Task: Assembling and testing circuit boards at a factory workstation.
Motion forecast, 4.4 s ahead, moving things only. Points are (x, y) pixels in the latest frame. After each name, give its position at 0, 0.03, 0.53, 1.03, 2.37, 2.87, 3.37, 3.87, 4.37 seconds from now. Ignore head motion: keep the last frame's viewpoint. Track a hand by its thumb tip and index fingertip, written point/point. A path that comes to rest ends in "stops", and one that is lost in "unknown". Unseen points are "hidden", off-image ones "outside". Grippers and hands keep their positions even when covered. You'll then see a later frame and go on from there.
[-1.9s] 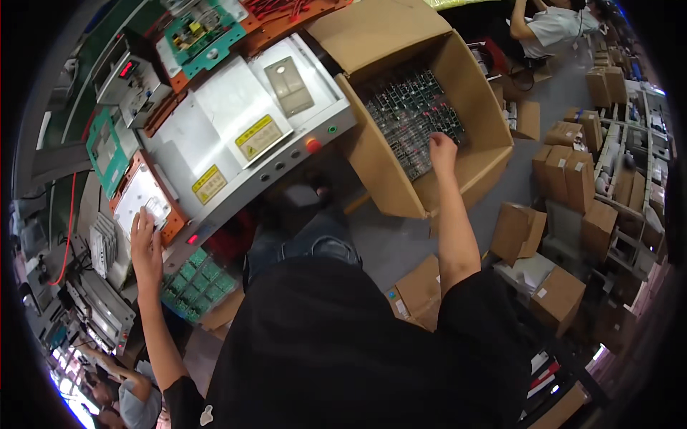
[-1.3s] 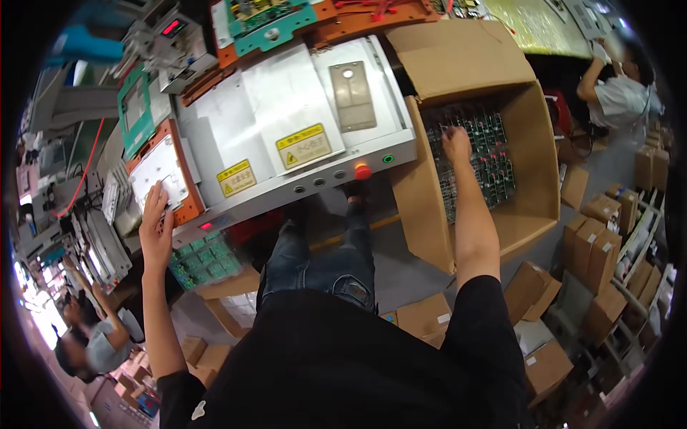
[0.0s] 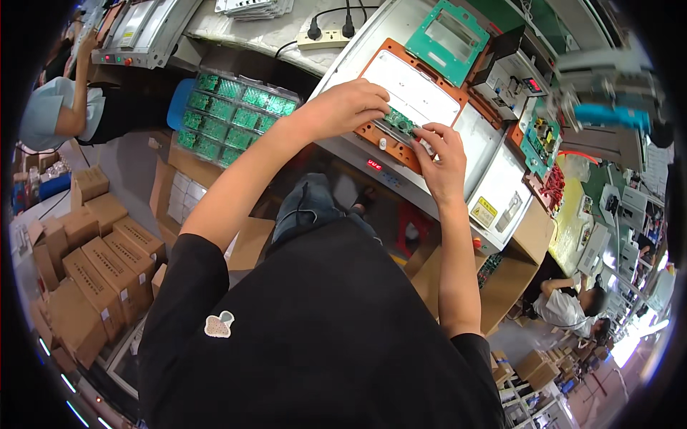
small green circuit board: (398, 121) (399, 122) (440, 85) stops
yellow power supply board: hidden hidden hidden hidden (216, 117) (413, 106) (407, 106) (452, 70) (452, 70)
teal hinged fixture lid: (448, 42) (448, 42) (450, 48) (402, 100) (447, 74) stops
left hand: (379, 117)/(383, 110) (379, 118)/(384, 111) (390, 155)/(388, 142) (362, 145)/(357, 131) (224, 145)/(234, 142) (385, 142)/(394, 112) (368, 128)/(378, 109) (279, 152)/(273, 111) (410, 212)/(426, 192)
right hand: (416, 143)/(417, 132) (416, 144)/(416, 133) (464, 31)/(478, 25) (404, 157)/(400, 142) (371, 184)/(358, 169) (431, 170)/(445, 149) (402, 143)/(414, 121) (447, 240)/(455, 231) (474, 236)/(479, 231)

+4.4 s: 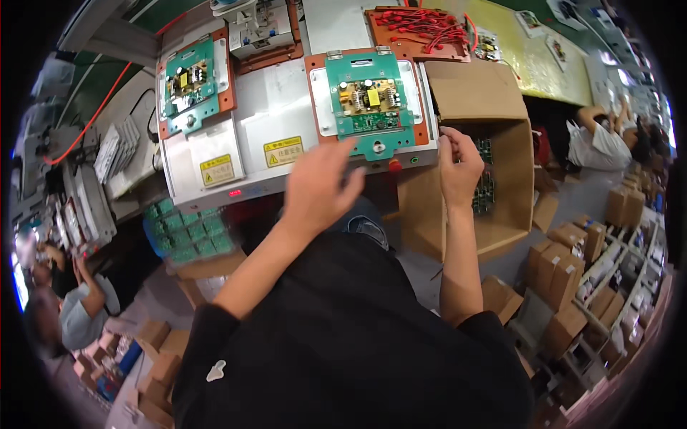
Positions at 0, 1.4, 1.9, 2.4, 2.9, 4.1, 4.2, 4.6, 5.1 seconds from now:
white housing with mounted circuit boards: (366, 99) (335, 154) (324, 158) (298, 127) (299, 150) hidden hidden hidden hidden
red connector wire: hidden hidden (413, 16) (367, 102) (352, 112) hidden hidden hidden hidden
left hand: (348, 169)/(343, 142) (330, 185)/(313, 157) (319, 180)/(299, 156) (324, 147)/(293, 126) (346, 165)/(317, 143) (371, 178)/(375, 158) (346, 161)/(349, 146) (180, 130)/(174, 124) (170, 124)/(168, 113)
right hand: (443, 139)/(444, 130) (364, 105)/(360, 99) (421, 20)/(415, 18) (382, 100)/(373, 90) (367, 116)/(361, 107) (526, 93)/(520, 88) (511, 96)/(505, 89) (515, 103)/(511, 95) (556, 162)/(553, 155)

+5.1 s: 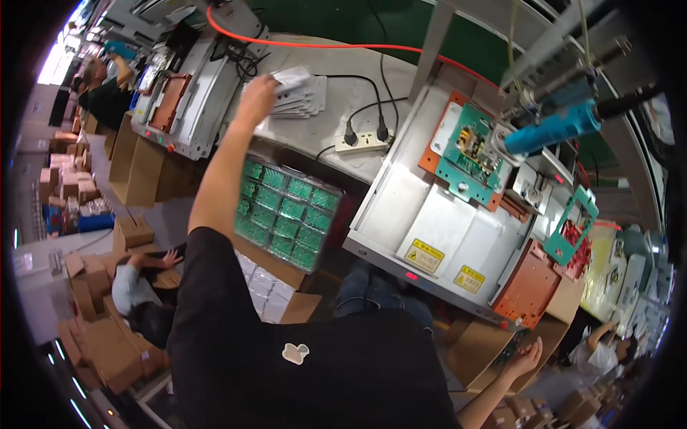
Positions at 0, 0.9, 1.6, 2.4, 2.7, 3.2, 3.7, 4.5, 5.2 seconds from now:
white plastic housing plate: (288, 79) (489, 243) (499, 259) (521, 272) stops
small green circuit board: hidden hidden hidden (525, 293) (510, 265) (505, 277) (505, 281) (516, 287) (516, 287)
teal hinged fixture lid: (571, 225) (571, 225) (571, 225) (571, 225) (571, 225) (571, 225) (571, 225) (525, 273) (506, 270)
left hand: (270, 92)/(275, 82) (442, 248)/(459, 238) (465, 258)/(480, 240) (502, 269)/(508, 263) (489, 242)/(495, 237) (473, 261)/(483, 257) (472, 268)/(481, 261) (482, 289)/(479, 287) (458, 281)/(468, 276)
right hand: (536, 343)/(538, 336) (480, 352)/(481, 347) (470, 274)/(469, 276) (519, 280)/(521, 271) (506, 256)/(509, 245) (501, 272)/(505, 262) (503, 276)/(506, 268) (512, 287)/(515, 283) (535, 280)/(538, 275)

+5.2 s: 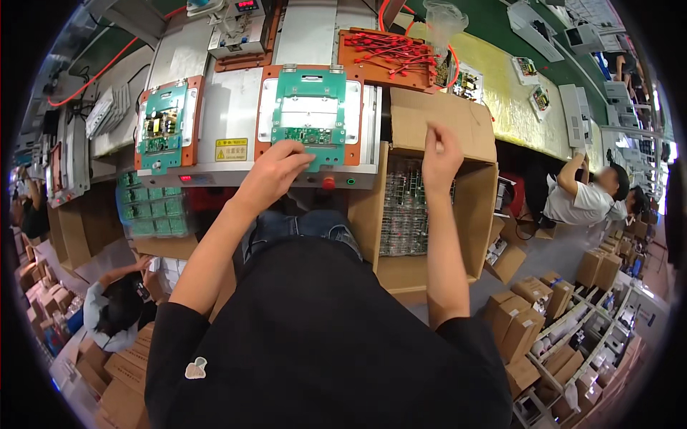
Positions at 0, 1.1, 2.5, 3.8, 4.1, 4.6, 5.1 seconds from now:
yellow power supply board: hidden hidden (135, 158) (326, 35) stops
teal hinged fixture lid: (163, 127) (163, 127) (163, 127) (163, 127) (163, 127) (199, 100) (190, 18)
teal hinged fixture lid: (309, 116) (327, 44) stops
red connector wire: hidden hidden hidden (430, 138) (413, 148) (341, 165) (286, 62)
left hand: (304, 168)/(311, 157) (179, 172)/(176, 167) (178, 178)/(186, 160) (306, 173)/(296, 147) (324, 160)/(313, 137) (242, 133)/(230, 121) outside
right hand: (428, 130)/(427, 123) (510, 56)/(507, 41) (254, 178)/(235, 141) (427, 146)/(425, 125) (413, 157)/(406, 145) (334, 174)/(327, 166) (283, 71)/(284, 60)

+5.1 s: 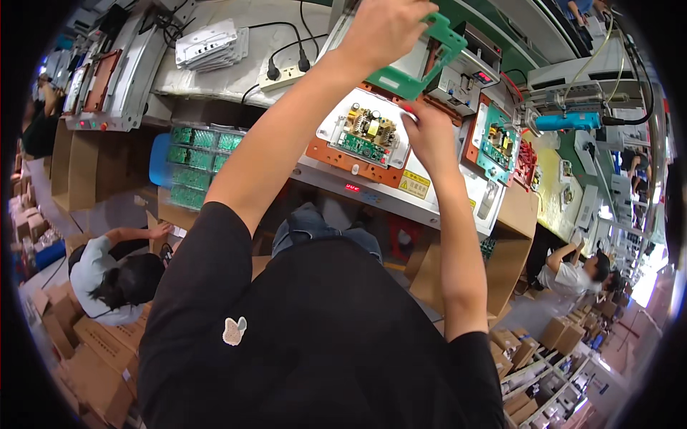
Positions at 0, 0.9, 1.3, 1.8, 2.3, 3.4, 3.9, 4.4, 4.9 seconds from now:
white plastic housing plate: (365, 127) (372, 162) (382, 151) (391, 160) (404, 166) hidden hidden hidden hidden
white plastic housing plate: hidden hidden hidden hidden hidden (203, 53) (418, 148) (372, 155) (308, 119)
small green circuit board: (362, 148) (373, 196) (445, 237) (463, 251) (460, 197) hidden hidden hidden hidden
yellow power supply board: (370, 125) (373, 178) (385, 189) (394, 201) (404, 172) hidden hidden hidden hidden
teal hinged fixture lid: (419, 56) (425, 78) stops
red connector wire: (407, 107) (460, 189) (453, 210) (447, 213) (439, 241) hidden hidden hidden hidden
left hand: (425, 21)/(435, 6) (370, 211)/(370, 186) (399, 223)/(400, 185) (400, 234)/(415, 197) (410, 200)/(410, 178) (202, 73)/(201, 54) (374, 175)/(396, 158) (333, 175)/(356, 158) (254, 145)/(281, 125)
right hand: (403, 114)/(404, 104) (455, 198)/(454, 190) (455, 216)/(456, 212) (446, 226)/(450, 224) (450, 221)/(448, 203) (515, 244)/(511, 245) (503, 296)/(503, 289) (477, 307)/(478, 301) (452, 257)/(453, 255)

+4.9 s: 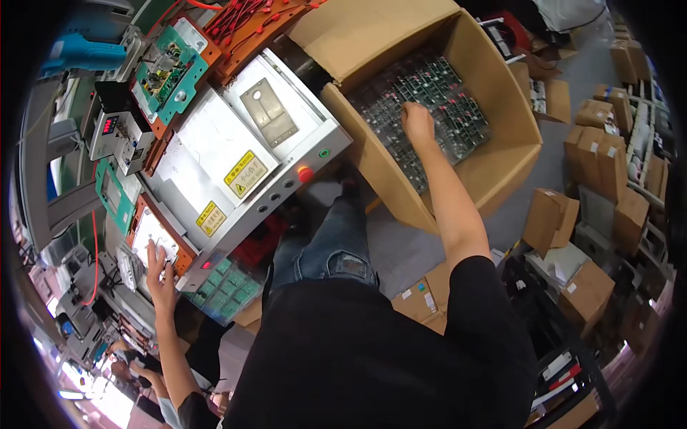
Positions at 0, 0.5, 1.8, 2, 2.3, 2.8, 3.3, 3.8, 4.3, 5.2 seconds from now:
white plastic housing plate: (153, 239) (158, 236) (148, 216) stops
small green circuit board: hidden hidden (195, 252) (152, 268) (146, 226) (173, 225) (168, 229) (153, 238) stops
teal hinged fixture lid: (114, 195) (114, 195) (114, 195) (114, 195) (114, 195) (114, 195) (114, 195) (119, 150) (130, 212) (130, 212)
left hand: (167, 266)/(161, 245) (195, 247)/(185, 229) (246, 243)/(216, 209) (195, 236)/(176, 222) (179, 204)/(167, 189) (206, 207)/(198, 200) (198, 210)/(190, 205) (228, 210)/(212, 211) (223, 206)/(213, 214) (203, 249)/(194, 252)
right hand: (404, 112)/(405, 109) (455, 93)/(456, 91) (275, 195)/(269, 170) (195, 208)/(191, 187) (186, 170)/(187, 165) (224, 174)/(207, 168) (220, 179)/(200, 178) (133, 119)/(122, 108) (147, 157)/(131, 165) (261, 221)/(253, 234)

